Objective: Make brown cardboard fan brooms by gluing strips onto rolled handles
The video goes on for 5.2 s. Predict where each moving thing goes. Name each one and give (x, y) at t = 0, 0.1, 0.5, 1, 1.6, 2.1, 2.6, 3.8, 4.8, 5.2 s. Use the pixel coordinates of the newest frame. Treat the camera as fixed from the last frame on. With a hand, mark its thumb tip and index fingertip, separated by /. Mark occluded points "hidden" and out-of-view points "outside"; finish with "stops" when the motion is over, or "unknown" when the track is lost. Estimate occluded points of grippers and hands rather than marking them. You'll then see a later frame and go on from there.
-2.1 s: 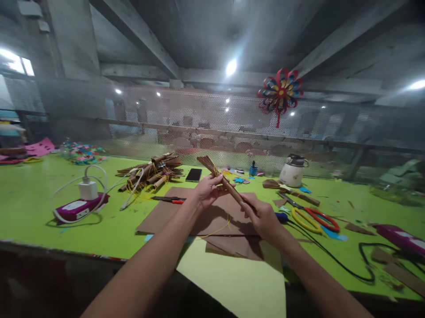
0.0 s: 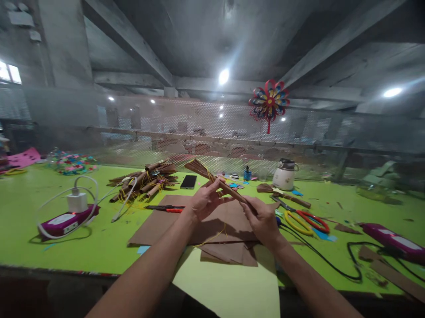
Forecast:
brown cardboard fan broom with yellow string: (221, 185) (220, 184) (217, 195) (227, 200) (211, 225) (211, 221) stops
blue hot glue gun: (256, 217) (256, 217) (256, 217) (256, 217) (256, 217) (256, 217) (254, 215) (244, 204) (251, 200) (256, 194)
left hand: (221, 182)/(225, 181) (222, 192)/(227, 179) (182, 177)/(184, 173) (144, 187)/(152, 184) (227, 209)/(234, 224) (223, 206)/(226, 213) (219, 205)/(221, 210) (219, 203)/(221, 208) (221, 203)/(225, 207) (221, 204)/(226, 208)
right hand: (245, 206)/(240, 198) (247, 204)/(242, 196) (252, 206)/(246, 200) (264, 205)/(256, 199) (245, 208)/(236, 205) (251, 195)/(245, 184) (265, 222)/(257, 218) (248, 210)/(246, 218) (252, 206)/(253, 215) (255, 199)/(257, 206)

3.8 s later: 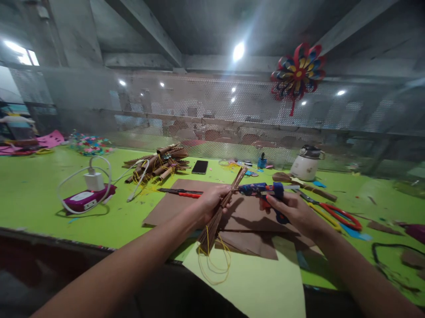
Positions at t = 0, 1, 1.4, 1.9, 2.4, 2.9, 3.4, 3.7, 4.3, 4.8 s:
blue hot glue gun: (267, 193) (275, 188) (280, 182) (278, 185) (280, 186) (282, 184) (283, 181) (278, 191) (279, 190) (280, 186)
right hand: (269, 199)/(264, 207) (273, 195)/(272, 204) (277, 187)/(277, 195) (273, 192)/(274, 199) (276, 193)/(277, 200) (277, 190)/(279, 198) (279, 186)/(281, 196) (274, 197)/(278, 208) (275, 196)/(280, 207) (276, 191)/(281, 202)

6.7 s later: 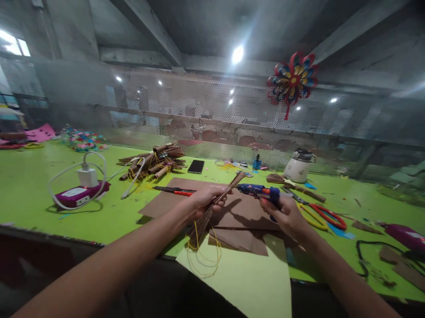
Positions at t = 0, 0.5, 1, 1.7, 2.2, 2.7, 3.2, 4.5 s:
brown cardboard fan broom with yellow string: (214, 204) (215, 206) (215, 204) (219, 207) (212, 216) (210, 214) (208, 219) (203, 212)
blue hot glue gun: (265, 193) (266, 190) (278, 196) (277, 215) stops
left hand: (228, 190)/(232, 194) (229, 192)/(235, 197) (229, 193)/(233, 196) (232, 197)/(239, 202) (228, 207)/(228, 215) (225, 209)/(227, 217) (224, 214)/(232, 212) (219, 211)/(233, 211)
right hand: (262, 202)/(268, 212) (263, 198)/(267, 207) (278, 203)/(276, 193) (253, 195)/(248, 191) (249, 205)/(249, 202) (248, 211)/(249, 210) (246, 210)/(238, 200) (245, 213)/(239, 208)

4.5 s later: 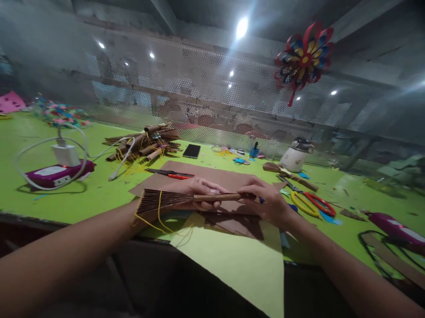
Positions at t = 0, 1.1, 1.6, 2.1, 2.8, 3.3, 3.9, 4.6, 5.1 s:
brown cardboard fan broom with yellow string: (199, 198) (209, 195) (214, 195) stops
left hand: (217, 197)/(230, 197) (216, 197)/(210, 202) (216, 194)/(214, 199) (215, 194)/(214, 199) (213, 192)/(213, 197) (213, 194)/(214, 196) (212, 193)/(209, 197) stops
right hand: (243, 200)/(238, 194) (240, 201)/(236, 178) (237, 196)/(236, 201) (236, 196)/(237, 203) (236, 198)/(231, 202) (236, 198)/(232, 202) (231, 212)/(224, 197) (236, 213)/(235, 199) (238, 206)/(241, 197)

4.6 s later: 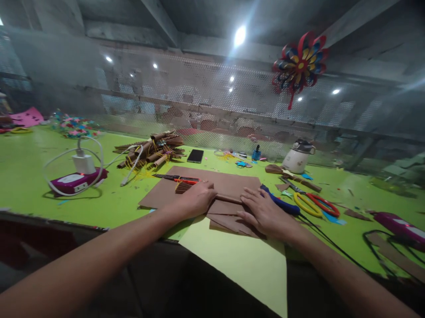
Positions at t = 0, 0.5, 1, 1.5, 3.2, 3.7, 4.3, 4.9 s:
brown cardboard fan broom with yellow string: (216, 196) (217, 196) (218, 195) (216, 194) (186, 195) (218, 167) (231, 178) (229, 182)
left hand: (216, 196)/(212, 202) (215, 195)/(213, 200) (216, 195)/(214, 197) (214, 193)/(218, 193) (173, 193)/(181, 190) (217, 168)/(224, 170) (238, 177)/(236, 181) (238, 182)/(235, 182)
right hand: (239, 214)/(238, 201) (241, 207)/(243, 199) (258, 187)/(255, 189) (256, 195)/(249, 185) (242, 188)/(235, 192) (260, 162)/(251, 166) (242, 166)/(242, 171) (260, 161)/(258, 167)

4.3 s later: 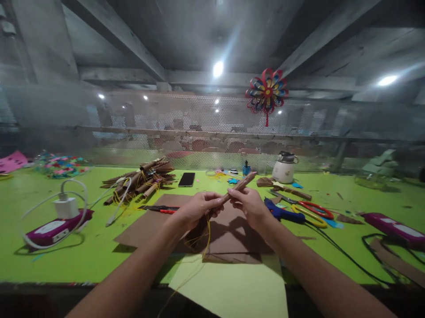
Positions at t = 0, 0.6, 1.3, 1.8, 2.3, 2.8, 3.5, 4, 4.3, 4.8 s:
brown cardboard fan broom with yellow string: (220, 202) (220, 207) (218, 206) (204, 181) (192, 183) (191, 180) (198, 197) (201, 211) (203, 213) (204, 210)
left hand: (226, 201)/(226, 204) (226, 206)/(225, 206) (224, 205)/(224, 207) (205, 185)/(207, 176) (192, 178)/(192, 171) (193, 177)/(193, 171) (200, 184)/(199, 181) (202, 187)/(200, 187) (200, 187)/(199, 186) (198, 186)/(198, 185)
right hand: (229, 189)/(231, 193) (246, 181)/(245, 187) (248, 179)/(248, 185) (243, 186)/(243, 191) (214, 218)/(211, 208) (197, 210)/(197, 216) (192, 215)/(195, 223) (199, 222)/(198, 219) (201, 222)/(199, 217) (201, 217)/(200, 216)

